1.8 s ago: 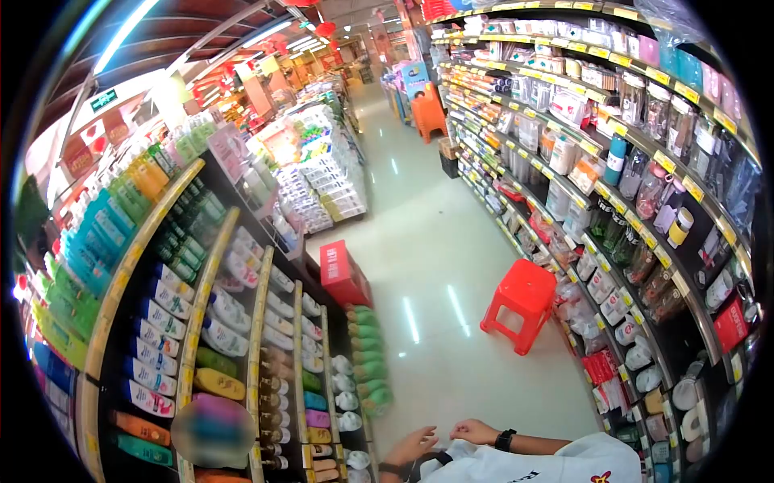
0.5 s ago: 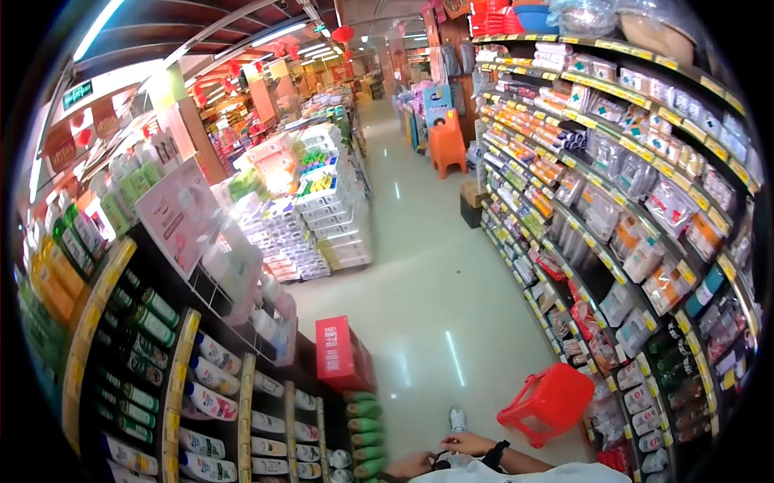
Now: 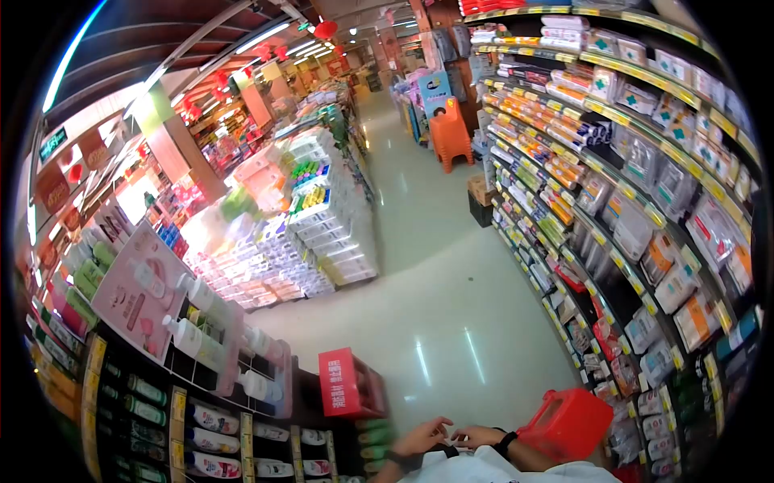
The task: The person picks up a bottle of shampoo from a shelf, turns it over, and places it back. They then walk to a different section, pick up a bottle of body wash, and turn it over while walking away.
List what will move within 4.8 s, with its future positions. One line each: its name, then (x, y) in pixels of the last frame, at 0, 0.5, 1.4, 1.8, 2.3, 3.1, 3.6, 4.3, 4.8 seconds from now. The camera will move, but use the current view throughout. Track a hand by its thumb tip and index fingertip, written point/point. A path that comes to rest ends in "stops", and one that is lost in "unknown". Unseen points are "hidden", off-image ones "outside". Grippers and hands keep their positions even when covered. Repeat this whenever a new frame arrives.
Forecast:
white shampoo bottle with gold cap: hidden (295, 204) (295, 204) (295, 204) (295, 204) (295, 204) (295, 204) (301, 193) (317, 191)
left hand: (444, 436)/(449, 426) (413, 411)/(413, 411) (336, 271)/(337, 269) (325, 235)/(326, 230) (329, 220)/(331, 216) (295, 209)/(294, 210) (295, 209)/(292, 212) (297, 193)/(300, 199) (314, 193)/(310, 197)
right hand: (455, 445)/(452, 441) (429, 384)/(424, 380) (336, 263)/(335, 262) (323, 227)/(326, 229) (333, 218)/(334, 219) (303, 199)/(305, 201) (293, 201)/(296, 205) (301, 188)/(303, 191) (313, 184)/(316, 190)

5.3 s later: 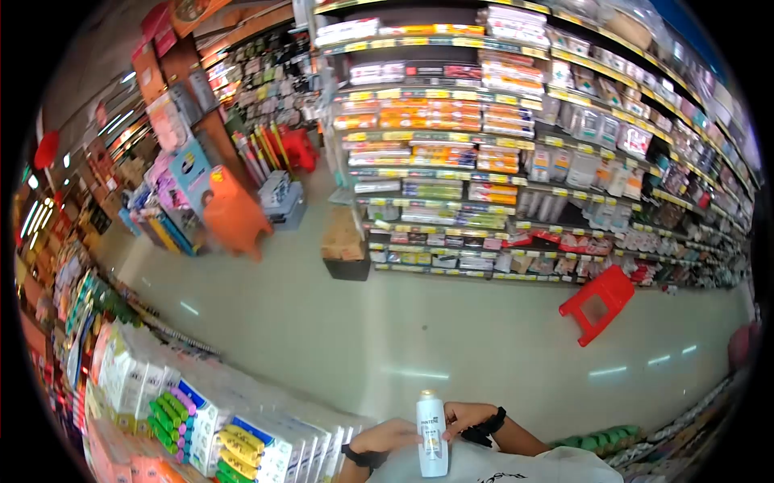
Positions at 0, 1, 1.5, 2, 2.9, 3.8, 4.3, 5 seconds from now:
white shampoo bottle with gold cap: (432, 433) (519, 346) (546, 334) (616, 323) (682, 338) (696, 335) (733, 334) (742, 339)
left hand: (424, 436)/(420, 445) (506, 343)/(503, 345) (539, 324)/(538, 329) (610, 316)/(611, 322) (678, 334)/(671, 334) (693, 334)/(688, 338) (731, 331)/(729, 333) (742, 335)/(742, 335)
right hand: (444, 437)/(440, 437) (524, 348)/(515, 352) (547, 339)/(540, 333) (619, 325)/(608, 320) (683, 332)/(678, 330) (701, 331)/(696, 343) (732, 333)/(729, 337) (740, 337)/(738, 341)

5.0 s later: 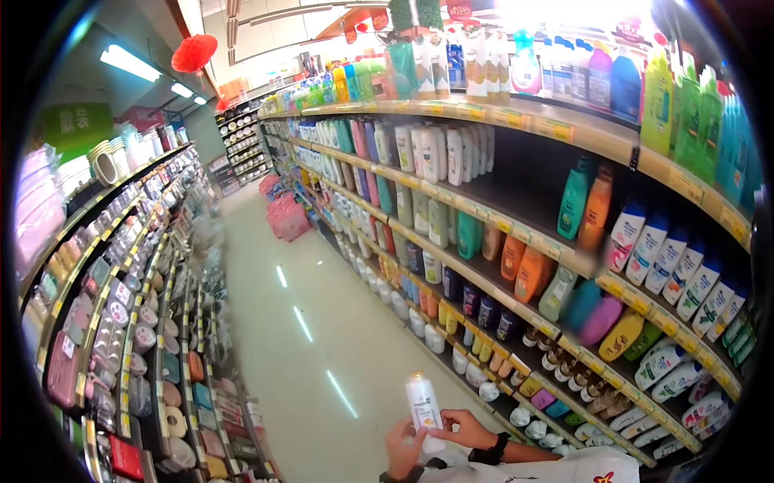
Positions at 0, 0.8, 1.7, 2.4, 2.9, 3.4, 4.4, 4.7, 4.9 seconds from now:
white shampoo bottle with gold cap: (424, 411) (404, 303) (446, 163) (451, 160) (451, 161) (451, 161) (451, 161) hidden hidden
left hand: (425, 427)/(419, 418) (394, 313)/(398, 302) (434, 179)/(431, 162) (437, 179)/(437, 158) (421, 210)/(430, 197) (378, 302)/(392, 304) unknown
right hand: (431, 433)/(434, 428) (399, 317)/(407, 307) (439, 177)/(450, 162) (442, 173)/(454, 158) (431, 207)/(436, 203) (382, 280)/(385, 282) unknown

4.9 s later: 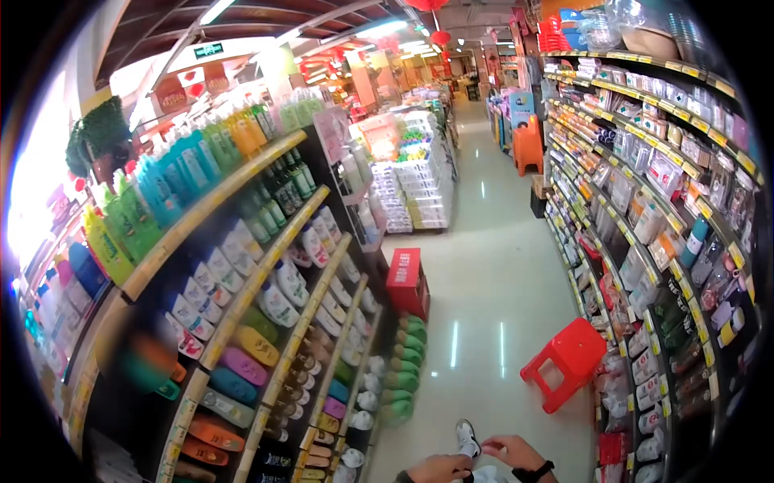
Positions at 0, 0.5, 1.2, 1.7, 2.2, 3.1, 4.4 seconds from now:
left hand: (466, 473)/(468, 464) (495, 364)/(491, 355) (494, 301)/(490, 303) (501, 235)/(496, 239) (481, 220)/(479, 227) (451, 193)/(451, 196) (433, 157)/(432, 160)
right hand: (487, 448)/(486, 444) (497, 340)/(497, 339) (493, 291)/(491, 294) (499, 234)/(499, 239) (480, 221)/(482, 225) (450, 195)/(452, 199) (433, 161)/(433, 164)

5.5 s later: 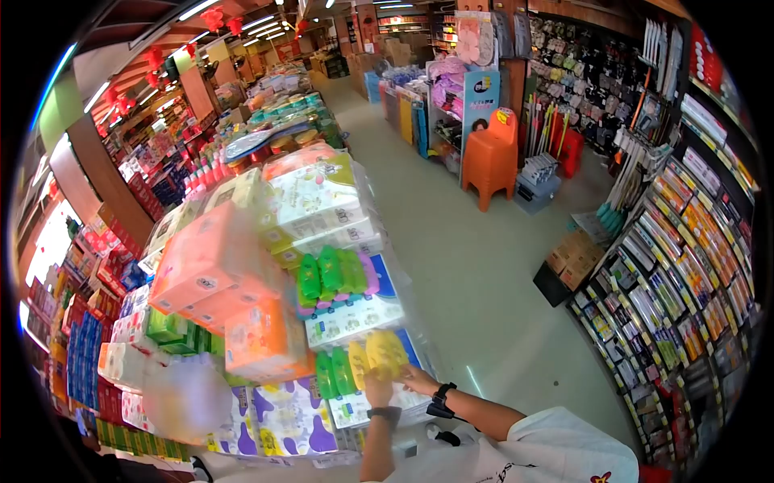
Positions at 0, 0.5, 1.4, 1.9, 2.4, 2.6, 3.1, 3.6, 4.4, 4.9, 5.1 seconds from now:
yellow bottle: (381, 354) (398, 372) (509, 424) outside outside outside hidden hidden hidden hidden hidden
left hand: (391, 370)/(375, 369) (401, 402)/(390, 390) (503, 432)/(508, 422) outside outside outside unknown
right hand: (392, 378)/(397, 367) (404, 384)/(407, 382) (522, 422)/(508, 426) outside outside unknown

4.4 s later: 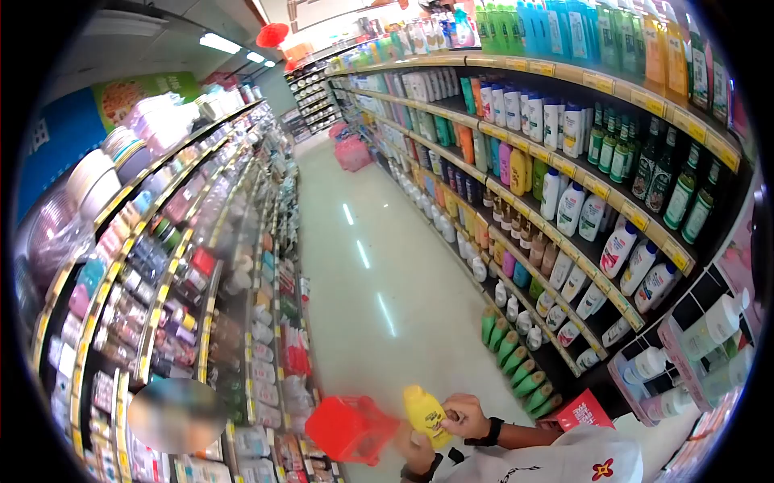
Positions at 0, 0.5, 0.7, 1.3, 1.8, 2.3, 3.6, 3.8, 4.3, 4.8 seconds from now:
yellow bottle: (428, 417) (434, 343) (427, 314) (401, 193) (403, 164) (412, 114) hidden hidden hidden hidden
left hand: (423, 432)/(421, 417) (425, 352)/(427, 346) (414, 320)/(420, 322) (394, 203)/(391, 193) (397, 172)/(397, 163) (408, 125)/(407, 118) (447, 78)/(454, 79) (453, 78)/(458, 80) (454, 79)/(463, 81) (423, 77)/(434, 77)
right hand: (439, 421)/(443, 415) (439, 345)/(443, 340) (430, 314)/(436, 312) (405, 200)/(406, 199) (402, 173)/(409, 168) (411, 120)/(419, 112) (445, 76)/(452, 74) (448, 74)/(454, 73) (453, 76)/(459, 74) (421, 81)/(424, 79)

